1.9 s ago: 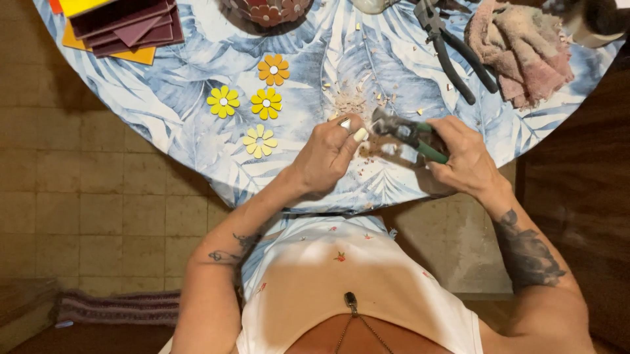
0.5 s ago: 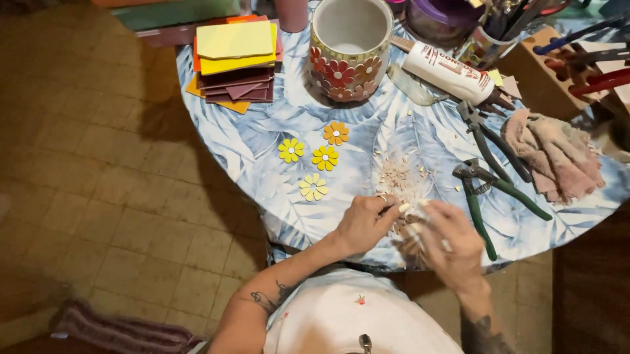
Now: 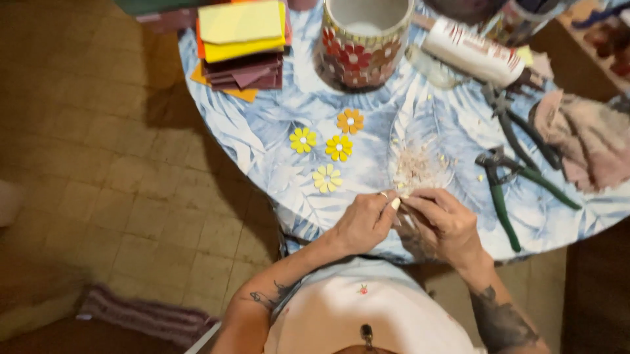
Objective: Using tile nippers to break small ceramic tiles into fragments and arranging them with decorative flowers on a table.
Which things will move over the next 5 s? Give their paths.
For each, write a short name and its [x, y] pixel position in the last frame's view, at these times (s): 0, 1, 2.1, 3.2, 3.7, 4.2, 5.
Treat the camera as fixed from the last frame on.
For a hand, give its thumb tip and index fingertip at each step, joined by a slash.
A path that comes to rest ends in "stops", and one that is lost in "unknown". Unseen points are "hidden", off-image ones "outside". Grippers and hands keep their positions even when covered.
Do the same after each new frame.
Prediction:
small round white tile piece: [402, 197] [348, 192] [325, 176] [323, 174] [327, 178] stops
left hand: [397, 202]/[398, 214] [279, 168]/[278, 156] [274, 145]/[276, 137] [275, 148]/[279, 138] [280, 162]/[284, 154] [366, 237]/[382, 228] [462, 270]/[470, 273]
right hand: [408, 207]/[406, 202] [344, 189]/[346, 182] [314, 167]/[318, 163] [318, 167]/[320, 167] [346, 183]/[355, 177] [405, 242]/[393, 242] [492, 209]/[511, 208]

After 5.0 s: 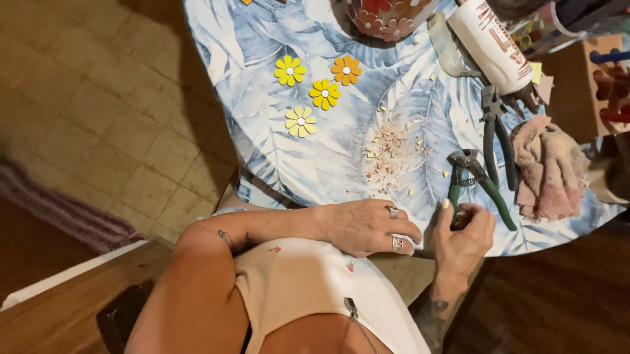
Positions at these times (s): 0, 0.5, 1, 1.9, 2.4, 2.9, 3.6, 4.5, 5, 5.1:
green-handled tile nippers: [471, 179] [491, 182] [388, 176] [368, 163] [358, 190] [346, 173] [154, 118] [106, 93] [172, 84] [176, 84]
black-handled pliers: [496, 130] [496, 130] [496, 130] [440, 151] [366, 219] [370, 217] [223, 175] [200, 163] [242, 148] [244, 147]
pink rag: [549, 169] [549, 169] [549, 169] [549, 169] [552, 180] [554, 189] [480, 181] [406, 140] [515, 173] [509, 169]
pile of tile chips: [389, 152] [389, 152] [389, 152] [389, 152] [389, 152] [389, 152] [389, 152] [439, 172] [543, 189] [565, 192]
left hand: [402, 243]/[407, 249] [413, 235]/[415, 232] [432, 205]/[458, 158] [391, 201]/[416, 138] [363, 206]/[384, 200] [352, 187]/[355, 184] [128, 109]/[114, 118] [152, 122]/[148, 110] [152, 72]/[149, 72] [152, 76]/[150, 74]
right hand: [447, 202]/[464, 206] [471, 205]/[473, 222] [446, 248]/[443, 240] [438, 166]/[450, 147] unknown

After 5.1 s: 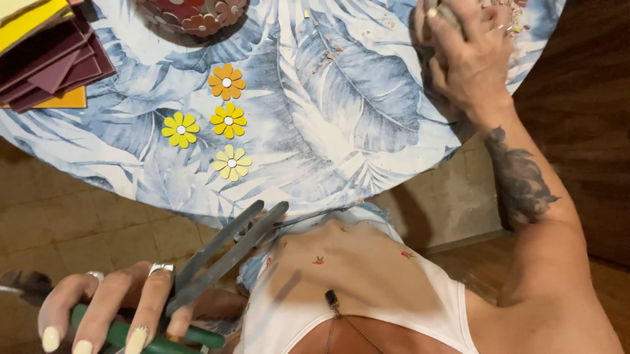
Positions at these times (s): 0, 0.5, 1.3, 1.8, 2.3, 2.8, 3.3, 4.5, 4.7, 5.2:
green-handled tile nippers: [84, 317] [68, 327] [25, 327] [42, 317] [61, 315] [124, 291] [144, 282] [149, 267] [164, 250] [142, 279]
black-handled pliers: [199, 277] [175, 298] [121, 302] [135, 294] [157, 290] [214, 270] [229, 269] [236, 255] [250, 243] [228, 266]
pink rag: [448, 25] [310, 149] [263, 49] [323, 30] [289, 4] [354, 15] [423, 5] [376, 119] [371, 141] [468, 14]
pile of tile chips: [512, 15] [489, 4] stops
left hand: [59, 329]/[51, 345] [42, 332]/outside [16, 321]/outside [22, 308]/outside [44, 323]/[21, 346] [95, 301]/[91, 317] [117, 282]/[110, 307] [122, 270]/[121, 291] [147, 254]/[138, 272] [119, 281]/[112, 305]
right hand: [439, 55]/[436, 16] [311, 172]/[295, 164] [252, 75]/[245, 41] [303, 47]/[310, 32] [276, 34]/outside [345, 40]/[346, 6] [406, 34]/outside [412, 96]/[371, 84] [377, 137]/[350, 136] [470, 39]/[453, 17]

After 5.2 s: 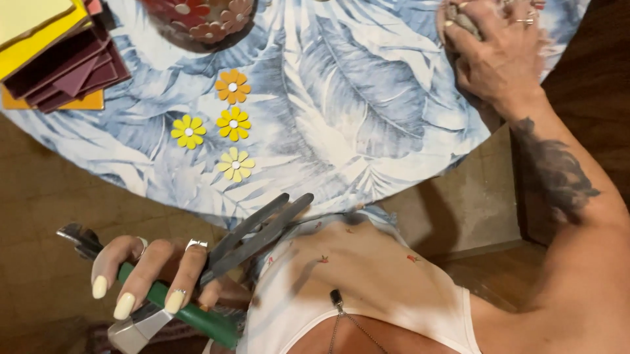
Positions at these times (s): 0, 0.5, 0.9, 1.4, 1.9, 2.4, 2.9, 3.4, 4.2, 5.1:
green-handled tile nippers: [130, 275] [111, 280] [128, 270] [111, 274] [112, 290] [307, 107] outside outside outside outside
black-handled pliers: [213, 267] [202, 273] [214, 269] [217, 264] [232, 259] [355, 99] [457, 13] outside outside outside
pink rag: [472, 25] [381, 118] [459, 51] [458, 42] [477, 32] [521, 56] stops
pile of tile chips: [496, 15] [496, 15] [496, 0] outside outside stops
left hand: [110, 275]/[98, 298] [98, 284]/[83, 302] [114, 275]/[102, 289] [130, 292]/[104, 276] [151, 290]/[127, 269] [311, 87]/[351, 46] outside outside [345, 5]/[339, 19] [334, 10]/[307, 37]
right hand: [471, 51]/[453, 29] [371, 138]/[359, 124] [449, 81]/[435, 60] [442, 71]/[428, 47] [460, 81]/[455, 38] [367, 107]/[357, 83] [473, 38]/[442, 33] [406, 14]/outside [379, 1]/outside outside

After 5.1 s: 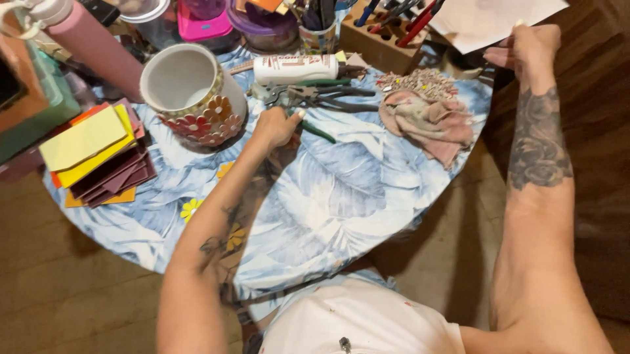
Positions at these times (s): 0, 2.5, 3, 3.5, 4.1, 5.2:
worn white sandpaper sheet: [492, 18] hidden hidden [461, 158] [334, 196] [334, 200]
left hand: [300, 112]/[284, 131] [257, 286]/[268, 292] [264, 272]/[265, 260] [173, 248]/[167, 238] [158, 254]/[158, 244] [146, 222]/[143, 210]

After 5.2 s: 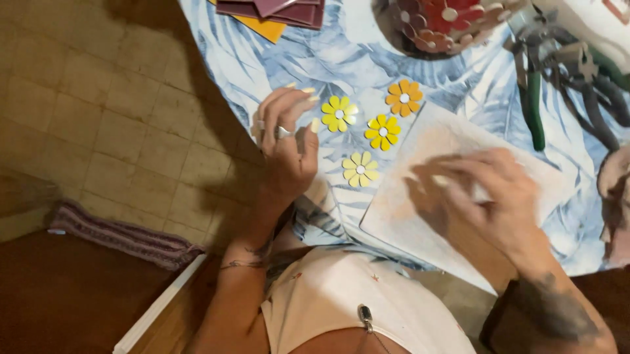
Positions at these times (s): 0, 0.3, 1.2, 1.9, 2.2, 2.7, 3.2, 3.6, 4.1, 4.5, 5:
yellow tile petal: [349, 120] [349, 120] [350, 118] [355, 118] [389, 114] [392, 118] [423, 151] [435, 171] [432, 173] [422, 177] [399, 194]
left hand: [309, 122]/[313, 102] [279, 115]/[284, 98] [286, 108]/[292, 100] [287, 109]/[295, 103] [291, 110]/[297, 105] [290, 117]/[298, 101] [414, 219]/[415, 151] [392, 190]/[432, 163] [382, 191]/[426, 165] [368, 181]/[416, 163] [346, 203]/[393, 175]
right hand: [445, 180]/[444, 166] [367, 131]/[368, 111] [354, 117]/[360, 112] [356, 117]/[363, 112] [395, 118]/[389, 118] [403, 123]/[393, 117] [429, 161]/[432, 155] [473, 188]/[477, 175] [466, 186]/[470, 175] [455, 189]/[461, 176] [411, 196]/[409, 193]

